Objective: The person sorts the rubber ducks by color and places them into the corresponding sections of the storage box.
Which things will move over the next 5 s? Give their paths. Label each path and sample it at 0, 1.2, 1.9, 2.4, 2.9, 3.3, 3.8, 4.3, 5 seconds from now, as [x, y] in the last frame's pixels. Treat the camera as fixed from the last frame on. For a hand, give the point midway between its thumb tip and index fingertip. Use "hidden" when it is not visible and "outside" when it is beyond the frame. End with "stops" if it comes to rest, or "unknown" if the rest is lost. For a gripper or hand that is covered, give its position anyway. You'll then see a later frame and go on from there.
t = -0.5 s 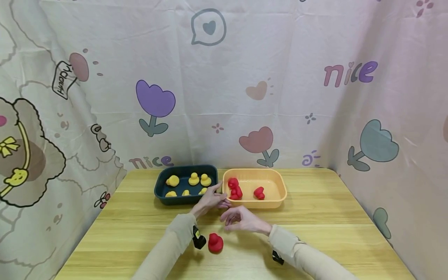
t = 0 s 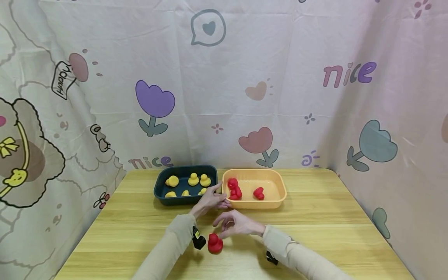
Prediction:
red rubber duck: [216, 243] [215, 244] [216, 244] [219, 241] [224, 236] [231, 226] [239, 211] [247, 198] [256, 184]
right hand: [212, 235] [207, 242] [207, 243] [210, 240] [217, 234] [224, 223] [233, 208] [242, 195] [250, 180]

